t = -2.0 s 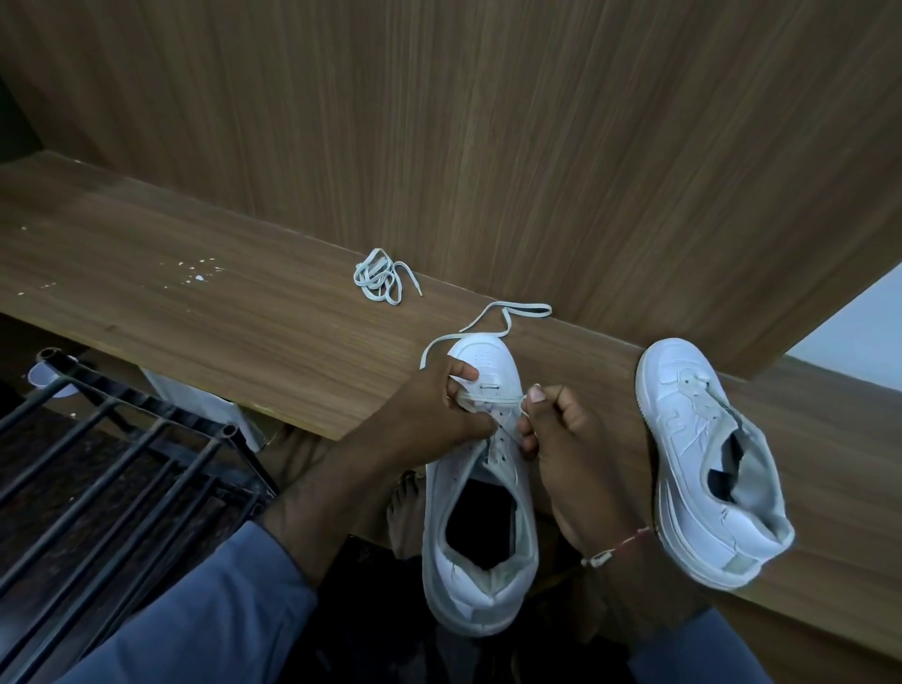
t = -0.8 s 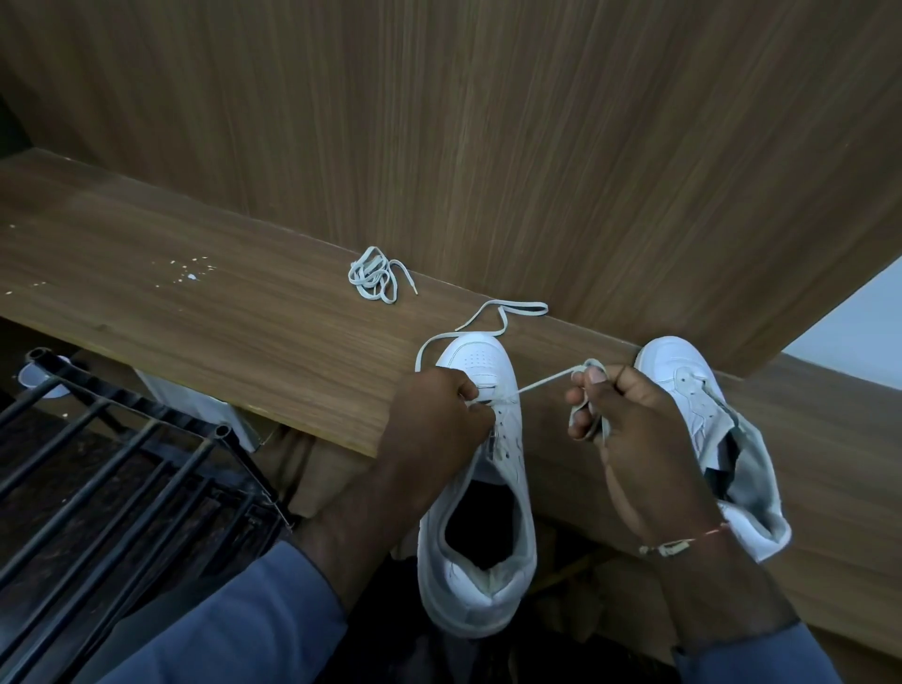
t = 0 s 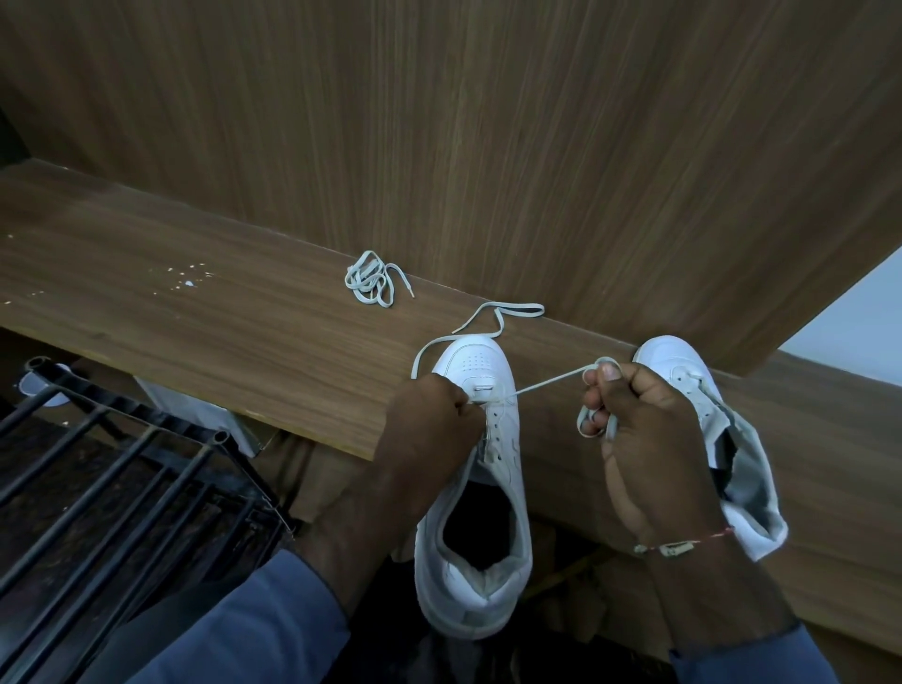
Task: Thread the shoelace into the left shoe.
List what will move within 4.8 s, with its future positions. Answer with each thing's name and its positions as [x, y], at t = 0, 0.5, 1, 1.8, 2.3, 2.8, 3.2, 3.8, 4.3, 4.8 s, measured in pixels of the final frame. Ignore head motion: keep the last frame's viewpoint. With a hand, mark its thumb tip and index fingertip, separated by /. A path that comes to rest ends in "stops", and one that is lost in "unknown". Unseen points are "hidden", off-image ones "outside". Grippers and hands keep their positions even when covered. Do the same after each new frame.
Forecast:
white shoelace: [523, 391] [521, 390] [538, 392] [462, 365] [489, 417] [468, 373] [479, 400] [455, 412] [421, 381] [425, 380]
left hand: [466, 407]/[449, 431] [463, 399]/[454, 414] [551, 417]/[561, 359] [398, 335]/[408, 325] [511, 419]/[538, 416] [425, 364]/[440, 370] [516, 402]/[530, 371] [472, 410]/[479, 419] [487, 412]/[491, 431] [486, 411]/[493, 430]
right hand: [602, 363]/[580, 376] [622, 371]/[606, 385] [551, 378]/[525, 386] [609, 378]/[598, 380] [504, 403]/[524, 462] [556, 396]/[548, 407] [530, 399]/[521, 400] [511, 436]/[492, 427] [520, 441]/[499, 438] [514, 439]/[496, 427]

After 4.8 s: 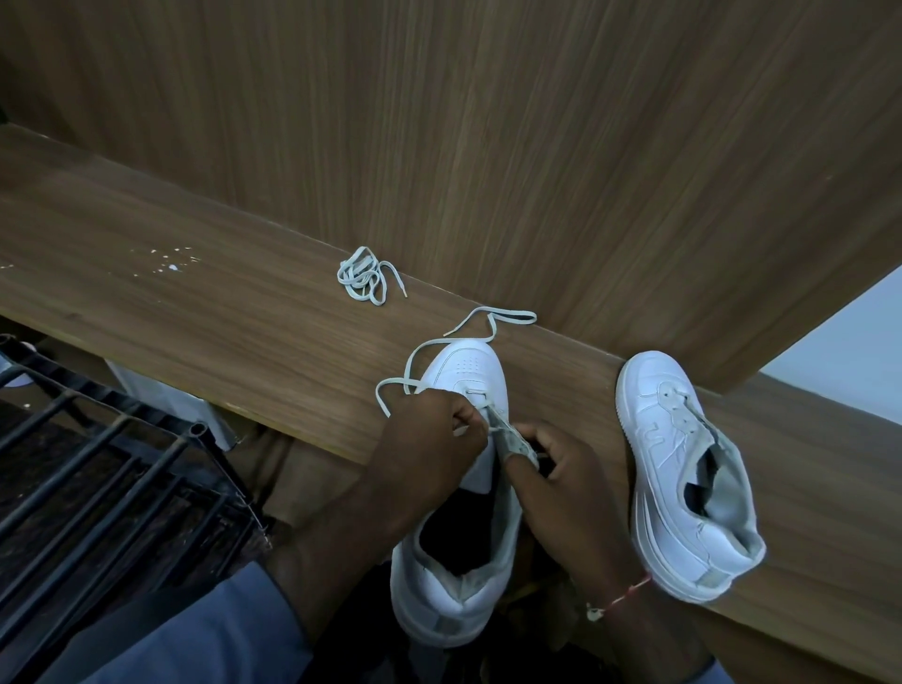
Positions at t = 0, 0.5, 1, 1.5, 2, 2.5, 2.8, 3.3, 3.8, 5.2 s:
white shoelace: [417, 382] [425, 386] [435, 390] [495, 431] [514, 425] [516, 417] [514, 426] [502, 434] [499, 417] [452, 380]
left hand: [477, 417]/[483, 437] [483, 424]/[488, 417] [487, 450]/[491, 413] [485, 444]/[487, 429] [482, 443]/[487, 430] [498, 459]/[461, 406] [486, 437]/[463, 418] [481, 419]/[471, 387] [472, 409]/[463, 399] [440, 339]/[444, 349]
right hand: [504, 447]/[487, 435] [500, 428]/[489, 429] [540, 417]/[531, 410] [606, 366]/[594, 379] [641, 361]/[637, 368] [569, 387]/[551, 393] [567, 385]/[556, 402] [569, 379]/[555, 431] [577, 426]/[569, 435] [470, 403]/[467, 416]

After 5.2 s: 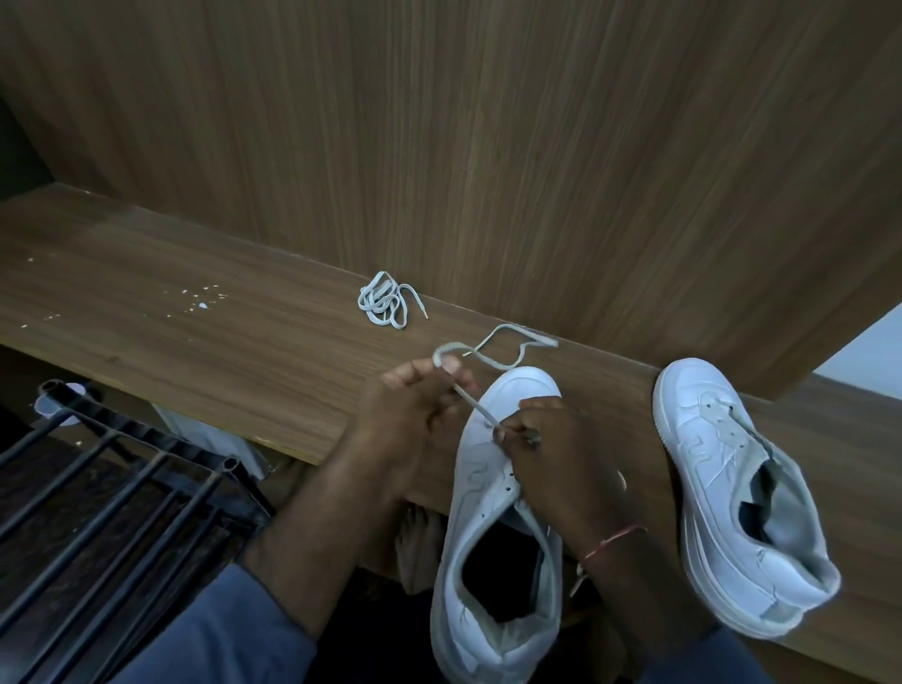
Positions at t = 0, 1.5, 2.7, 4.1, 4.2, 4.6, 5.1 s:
white sneaker: [500, 529] [500, 526] [499, 529] [523, 533] [520, 532] [519, 528] [513, 526]
white shoelace: [476, 403] [444, 381] [359, 433] [521, 441] [520, 436] [519, 434] [527, 440]
left hand: [462, 362]/[466, 372] [422, 348]/[427, 360] [469, 377]/[476, 388] [509, 475]/[527, 464] [494, 474]/[512, 464] [505, 464]/[505, 459] [520, 449]/[530, 458]
right hand: [497, 426]/[494, 440] [503, 403]/[518, 365] [539, 413]/[525, 391] [554, 454]/[550, 436] [551, 441]/[556, 433] [550, 442]/[557, 439] [537, 443]/[542, 443]

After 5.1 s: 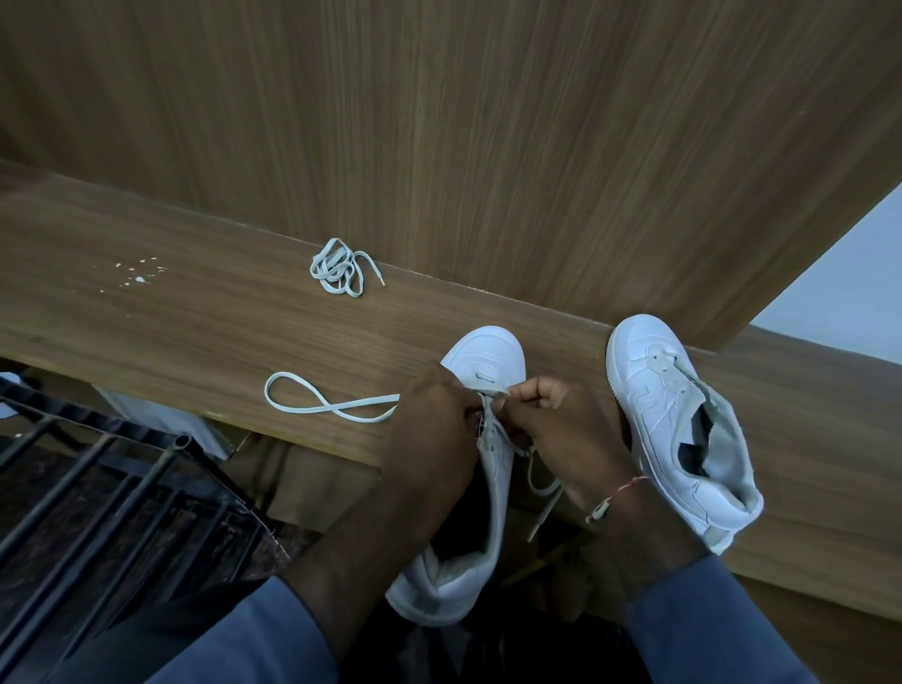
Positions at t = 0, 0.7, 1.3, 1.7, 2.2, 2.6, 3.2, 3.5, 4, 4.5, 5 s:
white sneaker: [471, 479] [455, 476] stops
white shoelace: [482, 398] [476, 393] [468, 396] [473, 395] [482, 385] [477, 397] [471, 404] [471, 378] [472, 394] stops
left hand: [475, 406]/[486, 415] [473, 385]/[454, 401] [433, 324]/[432, 330] [434, 415]/[434, 418] [472, 308]/[475, 339] [444, 400]/[446, 415] [422, 353]/[428, 393] [488, 369]/[465, 416] [444, 358]/[430, 412] [457, 404]/[437, 403] [449, 416]/[423, 419]

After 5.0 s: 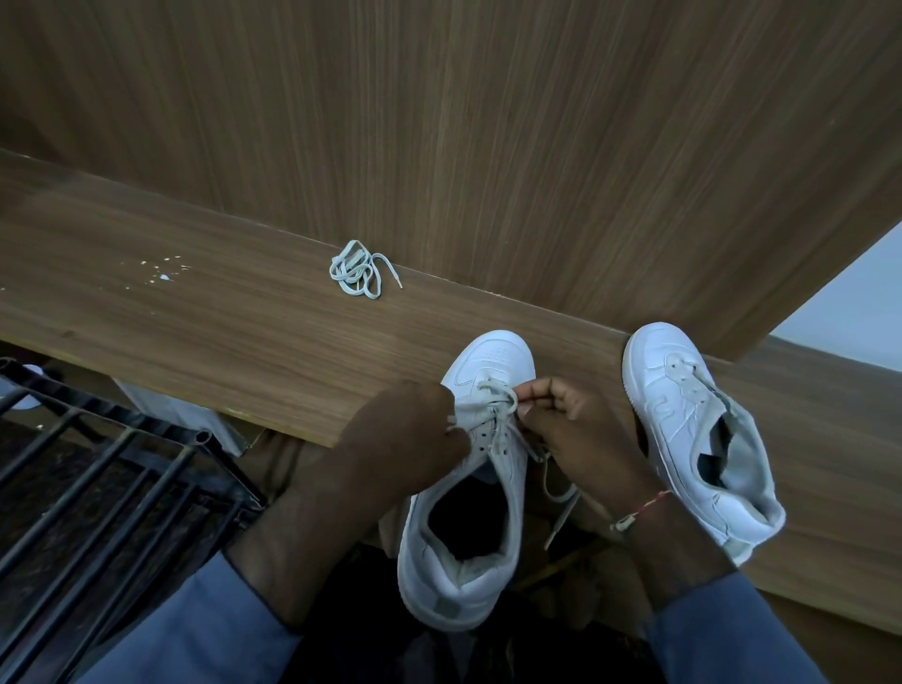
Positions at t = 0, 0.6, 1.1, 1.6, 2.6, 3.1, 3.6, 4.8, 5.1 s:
white sneaker: [469, 481] [469, 482] [466, 484] [466, 483] [469, 485] [471, 487] [470, 487] [457, 467] [457, 467]
white shoelace: [493, 401] [477, 395] [490, 404] [545, 398] [542, 373] [537, 413] [531, 400] [614, 408] [649, 443]
left hand: [468, 420]/[442, 422] [450, 351]/[432, 378] [494, 401]/[491, 427] [471, 391]/[487, 355] [501, 405]/[508, 385] [510, 421]/[513, 404] [526, 410]/[519, 423] [592, 479]/[580, 489] [602, 546]/[591, 551]
right hand: [519, 406]/[506, 398] [511, 402]/[500, 399] [502, 405]/[476, 374] [705, 343]/[679, 329] [636, 336]/[615, 334] [518, 396]/[518, 442] [543, 363]/[525, 377] [632, 335]/[607, 340] [678, 338]/[653, 340]

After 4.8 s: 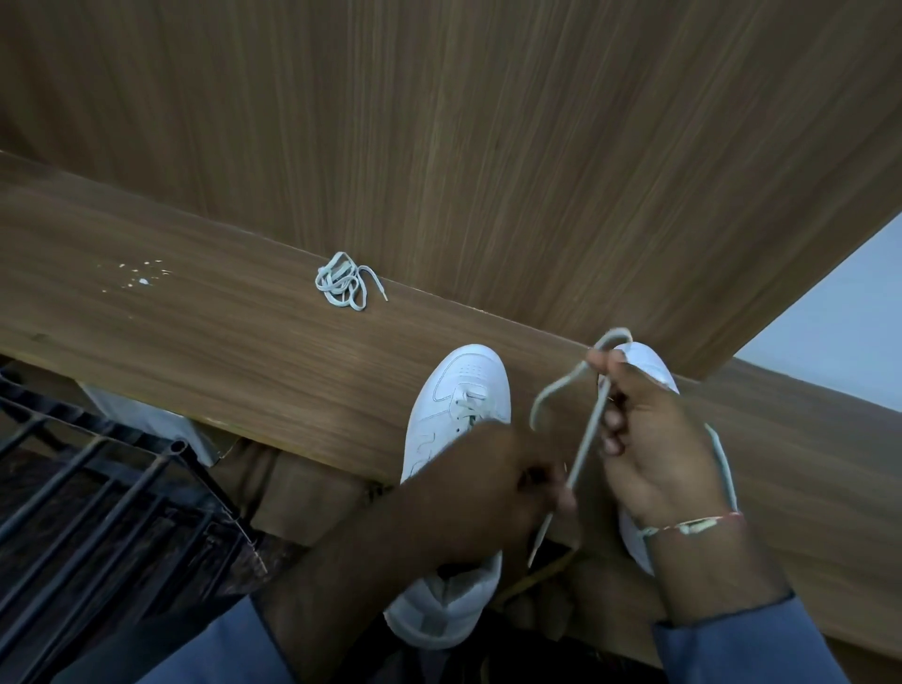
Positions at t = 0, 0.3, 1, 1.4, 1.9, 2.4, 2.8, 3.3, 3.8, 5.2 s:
white sneaker: [445, 472] [445, 472] [445, 472] [445, 472] [450, 496] [447, 495] stops
white shoelace: [592, 423] [624, 457] [562, 436] [611, 481] [478, 422] [451, 418] [451, 421] [428, 398] [430, 390] [394, 397]
left hand: [571, 491]/[559, 501] [579, 556]/[568, 562] [561, 448]/[560, 476] [602, 508]/[575, 505] [459, 442]/[458, 428] [444, 424]/[449, 434] [447, 407]/[448, 432] [369, 328]/[379, 334] [440, 385]/[444, 415] [380, 313]/[392, 330]
right hand: [609, 354]/[586, 358] [651, 358]/[628, 359] [574, 366]/[550, 377] [635, 361]/[610, 347] [487, 408]/[474, 409] [469, 425]/[458, 432] [463, 426]/[453, 434] [466, 434]/[461, 447] [465, 431]/[462, 446] [460, 427]/[454, 426]

